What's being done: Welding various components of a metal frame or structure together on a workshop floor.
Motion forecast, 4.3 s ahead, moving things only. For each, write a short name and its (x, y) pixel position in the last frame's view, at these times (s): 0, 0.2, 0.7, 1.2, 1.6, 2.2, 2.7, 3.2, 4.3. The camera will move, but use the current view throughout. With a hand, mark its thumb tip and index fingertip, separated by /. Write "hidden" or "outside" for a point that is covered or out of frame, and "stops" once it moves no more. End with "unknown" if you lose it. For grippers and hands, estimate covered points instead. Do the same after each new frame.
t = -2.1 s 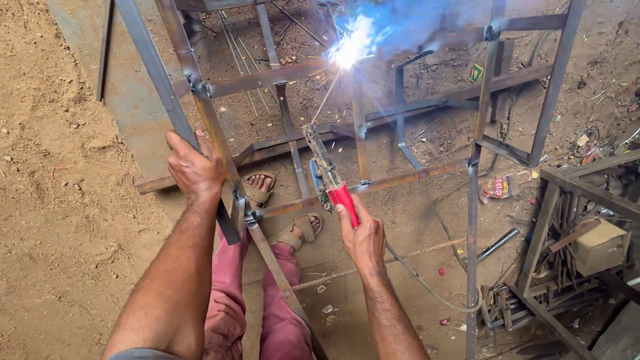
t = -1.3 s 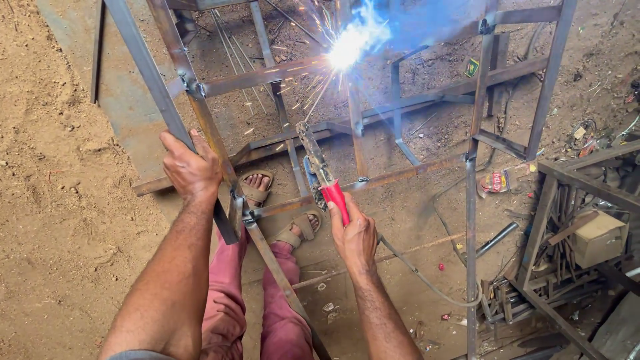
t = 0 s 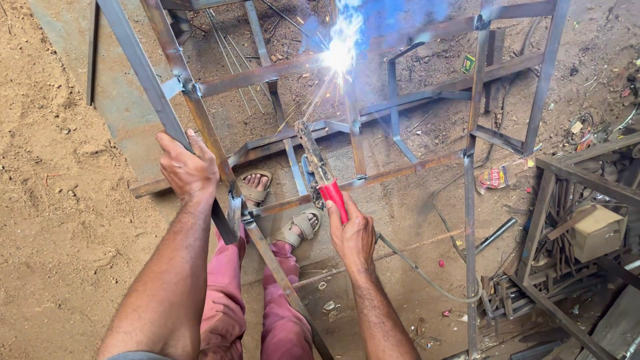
red-handled welding electrode holder: (321, 174) (322, 176) (325, 177) (368, 217) (338, 276) (317, 255) (317, 245) (277, 235) (270, 206)
grey welding cable: (435, 287) (434, 287) (430, 288) (431, 307) (407, 320) (381, 300) (338, 311) (321, 303) (324, 292)
left hand: (189, 131)/(178, 137) (190, 132)/(179, 137) (193, 131)/(176, 137) (189, 126)/(177, 129) (190, 121)/(178, 122) (188, 125)/(150, 119) (199, 126)/(162, 103) (203, 131)/(164, 110) (201, 134)/(165, 114)
right hand: (330, 202)/(341, 191) (330, 202)/(337, 193) (330, 206)/(338, 195) (353, 248)/(359, 237) (319, 302)/(330, 288) (298, 278)/(316, 268) (297, 264)/(318, 254) (267, 256)/(282, 246) (261, 228)/(280, 215)

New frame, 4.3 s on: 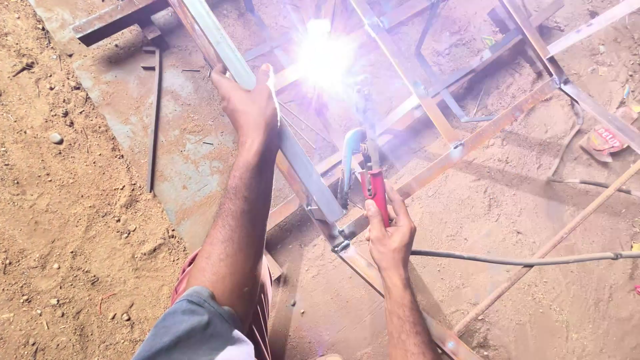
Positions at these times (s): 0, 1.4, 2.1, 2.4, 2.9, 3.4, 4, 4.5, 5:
red-handled welding electrode holder: (368, 168) (370, 166) (367, 165) (367, 165) (366, 164) (364, 163) (424, 158) outside hidden
grey welding cable: (520, 262) (524, 262) (523, 261) (524, 262) (523, 261) (523, 261) (561, 252) outside hidden
left hand: (266, 68)/(224, 64) (268, 67)/(224, 63) (269, 66)/(228, 61) (269, 66)/(226, 63) (269, 68)/(224, 64) (270, 67)/(228, 63) (266, 70)/(224, 59) (211, 281)/(186, 262) outside
right hand: (368, 204)/(384, 182) (367, 205)/(384, 183) (367, 203)/(384, 181) (367, 204)/(381, 182) (366, 205)/(381, 182) (366, 204)/(381, 181) (405, 207)/(427, 182) outside unknown

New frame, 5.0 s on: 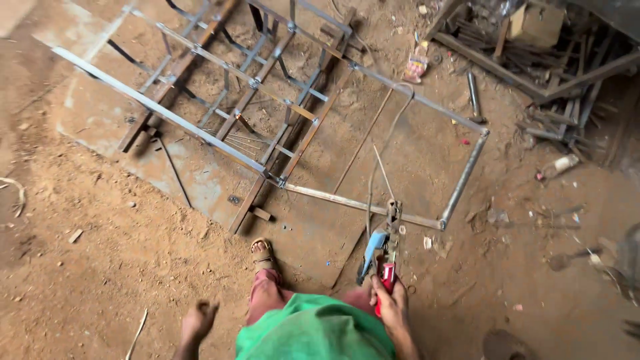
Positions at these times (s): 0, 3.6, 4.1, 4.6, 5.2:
red-handled welding electrode holder: (384, 258) hidden hidden hidden outside
grey welding cable: (373, 175) outside outside outside outside
left hand: (221, 302)/(207, 302) outside outside outside outside

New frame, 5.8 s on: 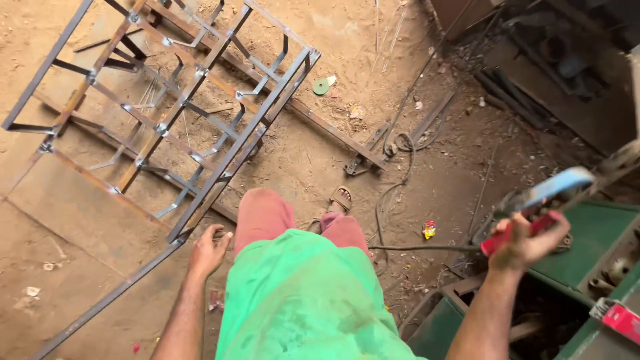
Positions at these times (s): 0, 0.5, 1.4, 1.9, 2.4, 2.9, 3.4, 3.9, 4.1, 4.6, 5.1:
red-handled welding electrode holder: (545, 205) (419, 110) (360, 82) (349, 111) (338, 116) stops
grey welding cable: (420, 247) (383, 148) (381, 134) (390, 145) (394, 145) stops
left hand: (230, 236)/(221, 227) (265, 133)/(256, 126) (256, 137)/(243, 134) stops
right hand: (521, 211)/(545, 212) (402, 122)/(426, 114) (344, 90)/(359, 81) (341, 124)/(348, 118) (331, 130)/(341, 123) stops

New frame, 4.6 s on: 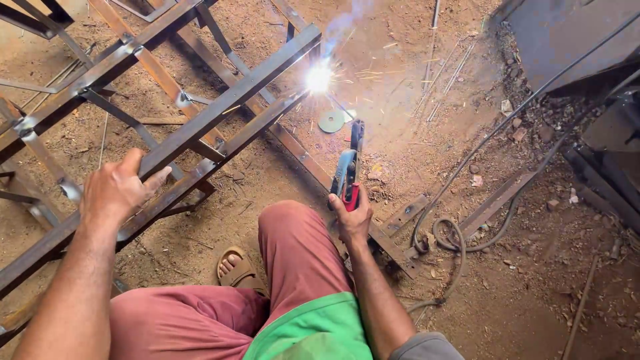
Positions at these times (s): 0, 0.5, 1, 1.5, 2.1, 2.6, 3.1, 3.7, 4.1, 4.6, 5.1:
red-handled welding electrode holder: (349, 172) (348, 173) (347, 171) (346, 171) (347, 170) (353, 168) (423, 150) (376, 136) (278, 238) (266, 246) (262, 244)
grey welding cable: (462, 258) (463, 259) (462, 258) (462, 258) (461, 256) (460, 254) (365, 212) (316, 228) (256, 282) (308, 267) (306, 266)
left hand: (170, 172)/(142, 164) (170, 172)/(142, 166) (170, 172)/(141, 163) (170, 171)/(143, 167) (170, 170)/(142, 167) (171, 171)/(146, 166) (182, 157)/(141, 133) (180, 152)/(146, 140) (180, 151)/(149, 148) stops
right hand: (332, 195)/(348, 185) (330, 196)/(350, 186) (329, 196)/(349, 186) (330, 195)/(350, 186) (330, 194)/(348, 185) (333, 195)/(353, 185) (424, 172)/(418, 162) (365, 146)/(372, 129) (270, 246)/(276, 244) (257, 258)/(261, 257) (252, 253)/(258, 256)

